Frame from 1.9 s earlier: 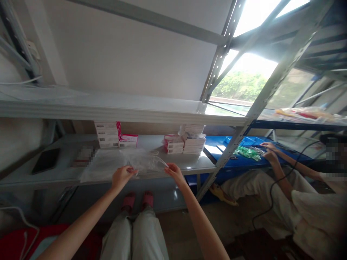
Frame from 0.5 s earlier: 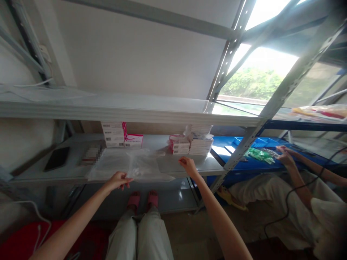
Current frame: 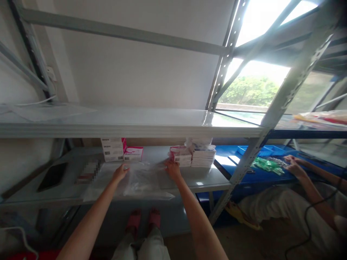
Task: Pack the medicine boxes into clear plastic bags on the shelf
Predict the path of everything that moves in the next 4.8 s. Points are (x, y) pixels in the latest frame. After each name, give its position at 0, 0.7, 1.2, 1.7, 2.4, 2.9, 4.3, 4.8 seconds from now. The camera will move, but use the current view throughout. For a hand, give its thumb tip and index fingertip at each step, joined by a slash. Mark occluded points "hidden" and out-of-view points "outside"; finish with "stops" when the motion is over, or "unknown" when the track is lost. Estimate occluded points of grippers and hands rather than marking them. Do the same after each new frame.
clear plastic bag: (146, 179) (144, 180) (147, 184) (143, 191) (152, 184) (151, 182) (140, 182) (137, 178)
left hand: (129, 167)/(128, 167) (128, 160)/(127, 161) (145, 158)/(143, 159) (141, 162)/(139, 163) (133, 183)/(132, 185) (133, 178)/(131, 179) (120, 166)/(123, 169) unknown
right hand: (165, 169)/(164, 167) (171, 163)/(171, 166) (149, 157)/(150, 158) unknown

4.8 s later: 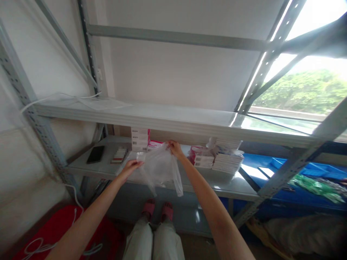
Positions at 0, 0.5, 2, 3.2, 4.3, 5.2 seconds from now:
clear plastic bag: (160, 168) (151, 173) (148, 173) hidden (140, 169) (143, 171)
right hand: (168, 143)/(165, 144) (148, 147)/(146, 148) (172, 170)/(171, 169) (163, 183)/(160, 189) (164, 185)/(161, 188) (151, 162)/(151, 159)

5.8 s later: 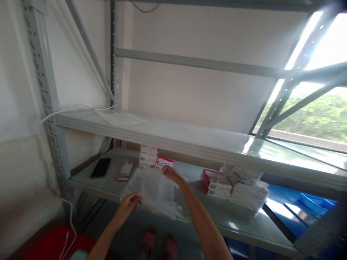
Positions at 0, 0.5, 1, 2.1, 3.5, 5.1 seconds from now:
clear plastic bag: (155, 191) (145, 188) (146, 191) (146, 191) (153, 192) (149, 189)
left hand: (141, 196)/(140, 202) (122, 194)/(122, 196) (140, 187)/(137, 180) (143, 184)/(143, 177) (145, 182)/(145, 177) (213, 178)/(211, 176)

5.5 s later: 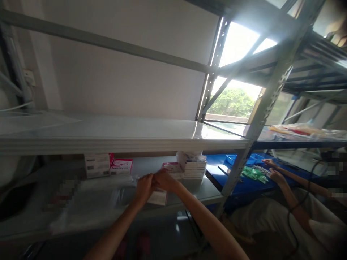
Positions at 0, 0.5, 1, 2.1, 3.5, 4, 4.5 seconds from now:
clear plastic bag: (156, 192) (156, 193) (154, 183) (153, 182) (152, 195) stops
stack of pink and white medicine boxes: (157, 196) (156, 196) (155, 187) (155, 187) (155, 183) (154, 185) (156, 182)
left hand: (151, 183)/(154, 178) (150, 187)/(151, 182) (142, 182)/(146, 174) (129, 172)/(128, 170) (147, 192)/(147, 174) (145, 197)/(147, 173) (150, 185)/(150, 168)

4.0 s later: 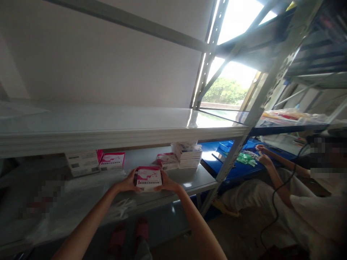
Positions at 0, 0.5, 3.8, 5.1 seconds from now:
clear plastic bag: (149, 195) (149, 195) (149, 195) (151, 175)
stack of pink and white medicine boxes: (149, 178) (151, 176) (113, 160) (109, 158)
left hand: (140, 191)/(141, 166) (145, 179)/(143, 162) (111, 163)/(113, 157) (142, 174)/(143, 164)
right hand: (156, 190)/(155, 169) (158, 179)/(157, 162) (124, 160)/(123, 155) (155, 172)/(152, 162)

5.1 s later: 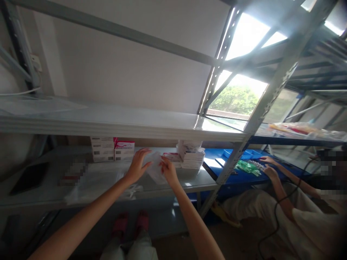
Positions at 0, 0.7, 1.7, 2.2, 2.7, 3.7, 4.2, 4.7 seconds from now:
clear plastic bag: (157, 168) (158, 179) (160, 169) (152, 167) (147, 164) (151, 168) (152, 170) (144, 174)
left hand: (151, 163)/(153, 156) (140, 179)/(140, 181) (136, 157)/(135, 157) (134, 155)/(135, 156) (136, 159)/(132, 156) (148, 164)/(145, 172) (145, 165)/(144, 166) (128, 170)/(126, 169)
right hand: (161, 164)/(159, 156) (175, 164)/(173, 165) (183, 152)/(185, 148) (171, 152)/(174, 152) (158, 184)/(162, 169) (156, 179)/(149, 170) (161, 180)/(156, 175) (164, 177)/(164, 174)

